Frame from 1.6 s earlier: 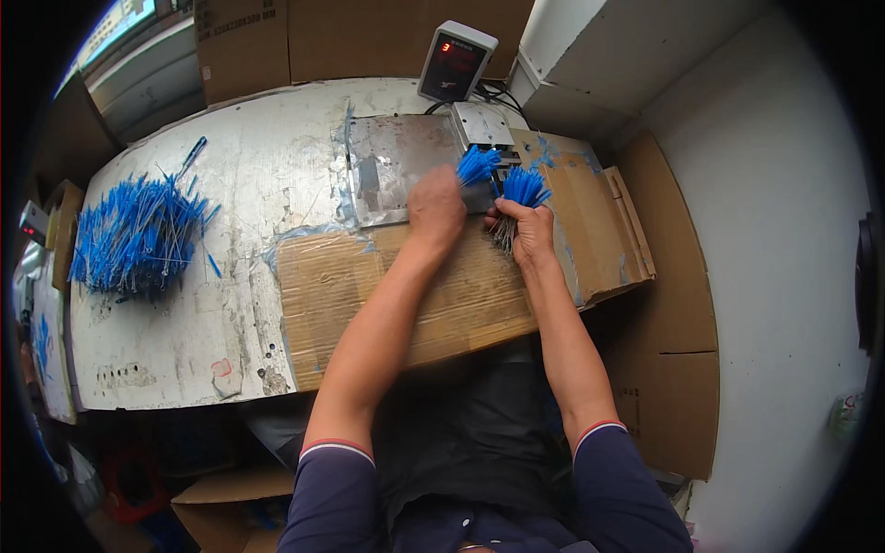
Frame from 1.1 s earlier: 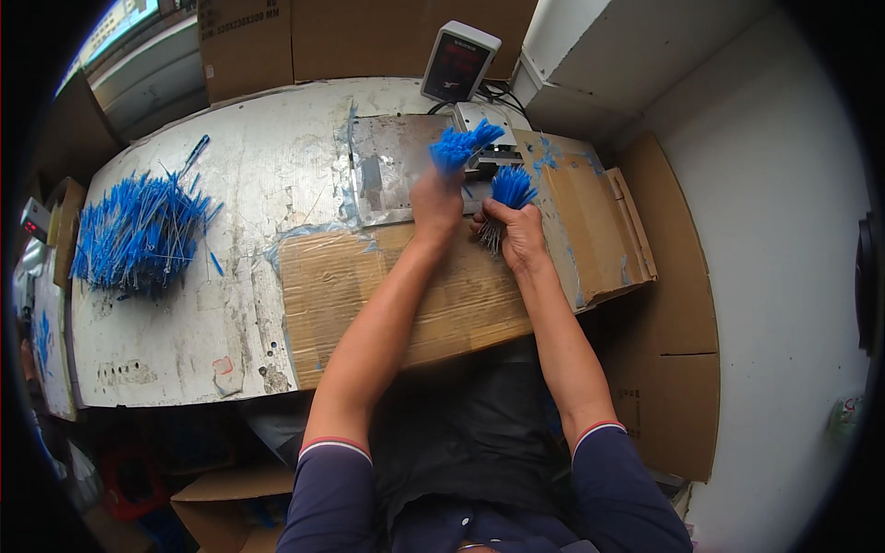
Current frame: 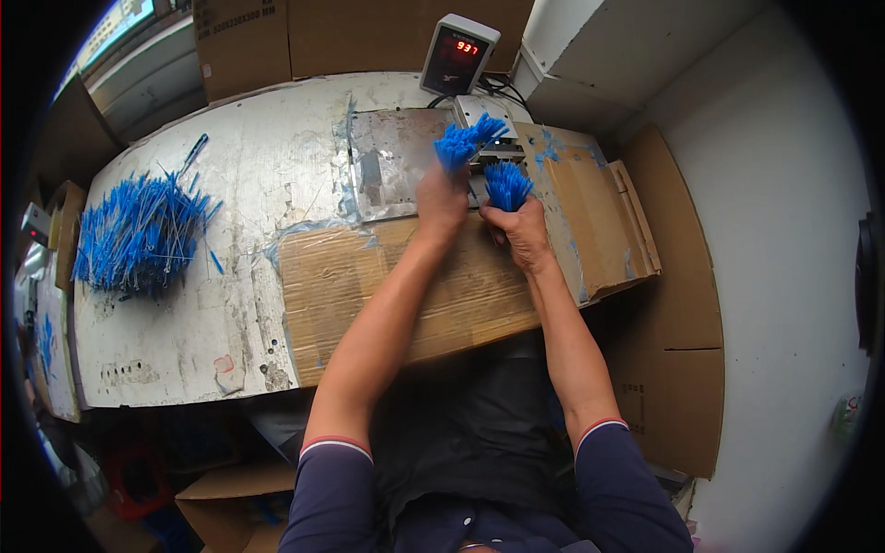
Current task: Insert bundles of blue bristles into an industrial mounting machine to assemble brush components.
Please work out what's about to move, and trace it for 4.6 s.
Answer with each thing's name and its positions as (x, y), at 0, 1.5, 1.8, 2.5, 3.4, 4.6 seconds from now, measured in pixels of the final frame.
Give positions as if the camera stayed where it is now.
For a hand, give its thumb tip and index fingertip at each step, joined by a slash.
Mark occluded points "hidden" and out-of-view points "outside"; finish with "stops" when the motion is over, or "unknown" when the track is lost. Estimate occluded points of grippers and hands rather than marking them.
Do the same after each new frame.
bundle of blue wire-stem brushes: (460, 147) (480, 159) (482, 162) (456, 144) (485, 162) (457, 150)
bundle of blue wire-stem brushes: (507, 192) (533, 189) (527, 189) (527, 187) (533, 193) (530, 185)
left hand: (462, 167)/(459, 157) (456, 179)/(456, 168) (455, 179)/(458, 174) (439, 165)/(441, 160) (455, 183)/(459, 172) (449, 173)/(445, 160)
right hand: (484, 209)/(491, 201) (511, 187)/(514, 186) (506, 190)/(509, 188) (500, 189)/(510, 191) (516, 191)/(515, 190) (511, 184)/(508, 186)

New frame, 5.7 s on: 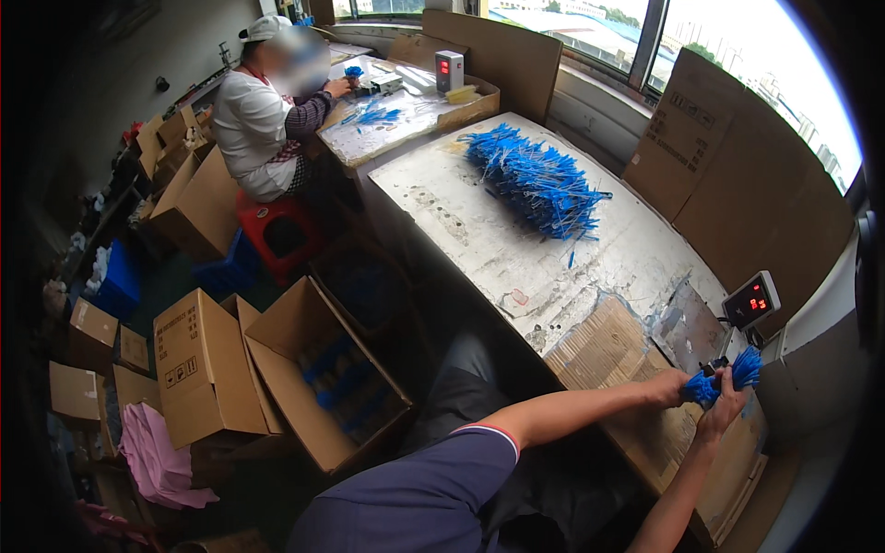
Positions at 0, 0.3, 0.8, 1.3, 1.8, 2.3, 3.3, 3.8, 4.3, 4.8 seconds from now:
bundle of blue wire-stem brushes: (700, 390) (658, 336) (645, 325) (632, 311) (633, 314) (636, 318) stops
bundle of blue wire-stem brushes: (741, 373) (713, 406) (710, 410) (708, 408) (706, 406) (708, 404) (706, 404) (707, 402) (706, 404) (708, 414)
left hand: (686, 395)/(692, 395) (661, 355)/(664, 357) (654, 348)/(654, 353) (639, 335)/(641, 338) (641, 336)/(642, 338) (643, 342)/(644, 342) stops
right hand: (728, 370)/(728, 367) (708, 395)/(702, 398) (700, 400)/(691, 404) (697, 401)/(697, 399) (693, 398)/(693, 401) (697, 398)/(695, 402) (696, 397)/(694, 400) (695, 394)/(690, 398) (693, 400)/(689, 401) (692, 401)/(696, 405)

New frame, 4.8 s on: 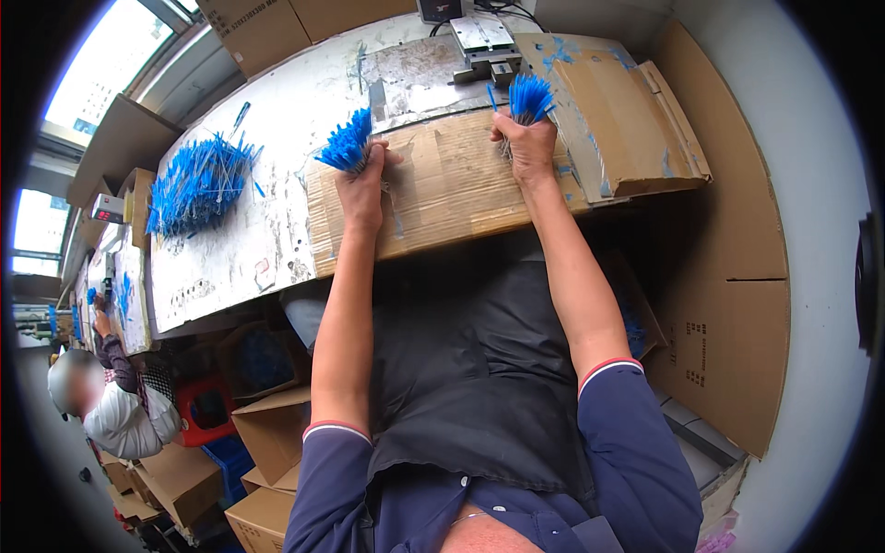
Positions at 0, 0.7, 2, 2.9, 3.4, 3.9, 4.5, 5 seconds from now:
bundle of blue wire-stem brushes: (348, 147) (397, 73) (471, 72) (437, 70) (435, 54) (425, 51) (433, 54) (388, 69)
bundle of blue wire-stem brushes: (527, 105) (524, 78) (532, 82) (486, 81) (538, 81) (549, 78) (502, 82) (517, 83)
left hand: (378, 148)/(384, 145) (419, 72)/(425, 74) (449, 89)/(452, 84) (453, 78)/(453, 73) (454, 69)/(442, 58) (446, 64)/(443, 64) (453, 71)/(448, 67) (409, 67)/(415, 70)
right hand: (493, 116)/(502, 114) (501, 92)/(506, 99) (510, 81)/(515, 81) (468, 92)/(475, 83) (520, 78)/(514, 82) (533, 75)/(526, 80) (485, 97)/(487, 93) (497, 95)/(501, 91)

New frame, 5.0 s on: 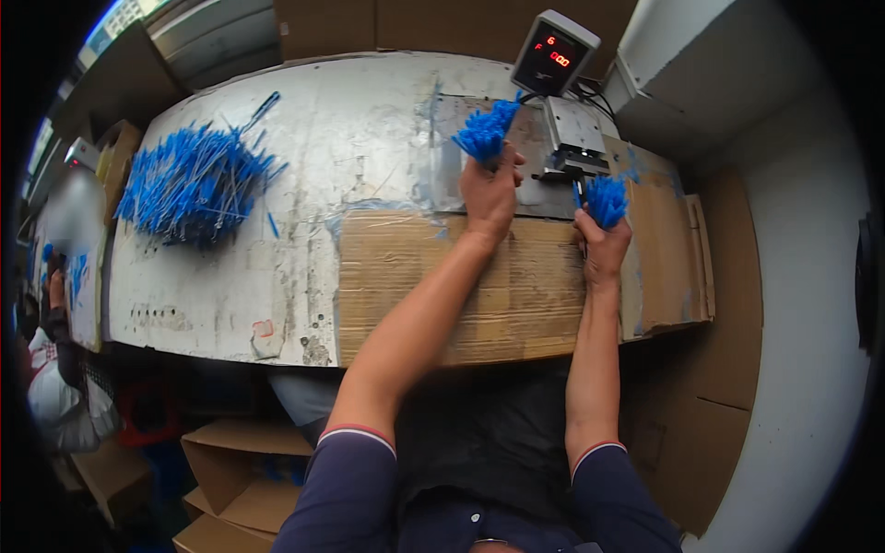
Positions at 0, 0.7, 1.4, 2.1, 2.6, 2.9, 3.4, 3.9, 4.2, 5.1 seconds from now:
bundle of blue wire-stem brushes: (485, 135) (503, 144) (567, 176) (564, 177) (548, 157) (556, 161) (565, 175) (572, 190) (559, 165) (472, 131)
bundle of blue wire-stem brushes: (604, 206) (613, 205) (624, 213) (619, 218) (615, 207) (617, 205) (613, 217) (615, 220) (601, 210) (545, 218)
left hand: (512, 146)/(513, 150) (521, 157)/(520, 154) (539, 186)/(543, 178) (532, 185)/(537, 181) (528, 170)/(533, 163) (533, 168)/(536, 161) (534, 183)/(541, 178) (538, 192)/(547, 182) (553, 186)/(552, 174) (498, 141)/(500, 142)
right hand: (580, 210)/(585, 206) (589, 206)/(596, 208) (602, 207)/(605, 208) (590, 214)/(601, 217) (586, 208)/(598, 212) (590, 201)/(597, 205) (598, 214)/(598, 212) (596, 215)/(600, 212) (574, 213)/(580, 207) (536, 227)/(550, 229)

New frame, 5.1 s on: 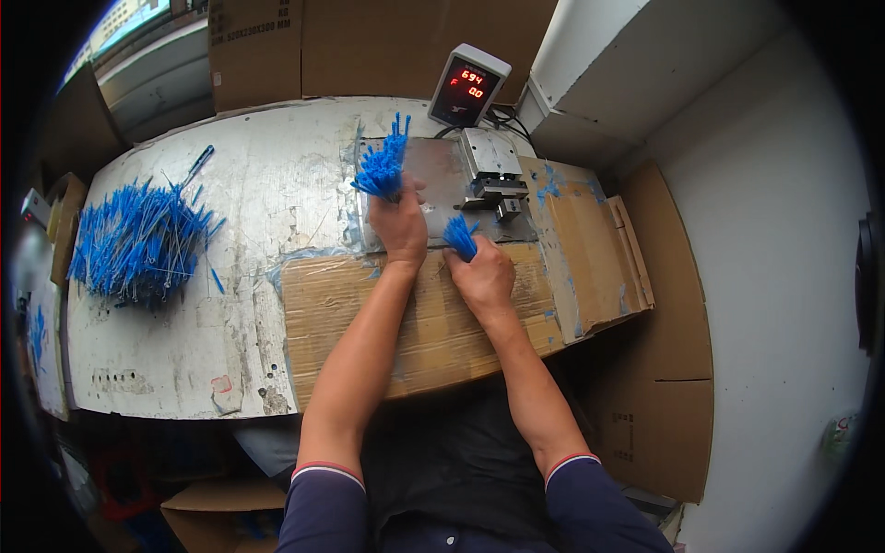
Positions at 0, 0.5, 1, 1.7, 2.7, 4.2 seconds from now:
bundle of blue wire-stem brushes: (383, 169) (406, 170) (413, 169) (459, 199) (493, 189) (422, 175)
bundle of blue wire-stem brushes: (462, 241) (516, 225) (519, 222) (515, 230) (519, 227) (527, 219)
left hand: (409, 175)/(410, 176) (423, 179)/(425, 184) (428, 180)/(426, 180) (443, 215)/(443, 207) (490, 205)/(486, 176) (436, 188)/(435, 183)
right hand: (455, 250)/(469, 250) (501, 235)/(507, 241) (504, 232)/(509, 238) (502, 233)/(509, 229) (504, 234)/(504, 234) (504, 226)/(511, 226)

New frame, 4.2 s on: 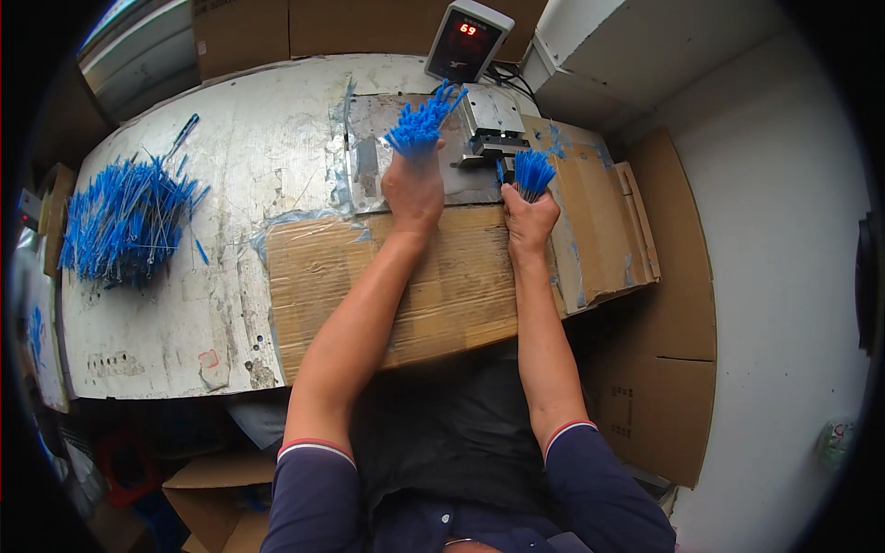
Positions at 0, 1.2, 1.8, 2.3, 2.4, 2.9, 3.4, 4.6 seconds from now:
bundle of blue wire-stem brushes: (418, 131) (483, 160) (459, 137) (480, 155) (481, 154) (482, 160) (463, 141) (484, 162)
left hand: (432, 144)/(431, 140) (454, 175)/(457, 167) (443, 156)/(443, 151) (451, 172)/(452, 159) (452, 173)/(453, 160) (450, 173)/(453, 165) (446, 157)/(445, 152) (452, 175)/(456, 164)

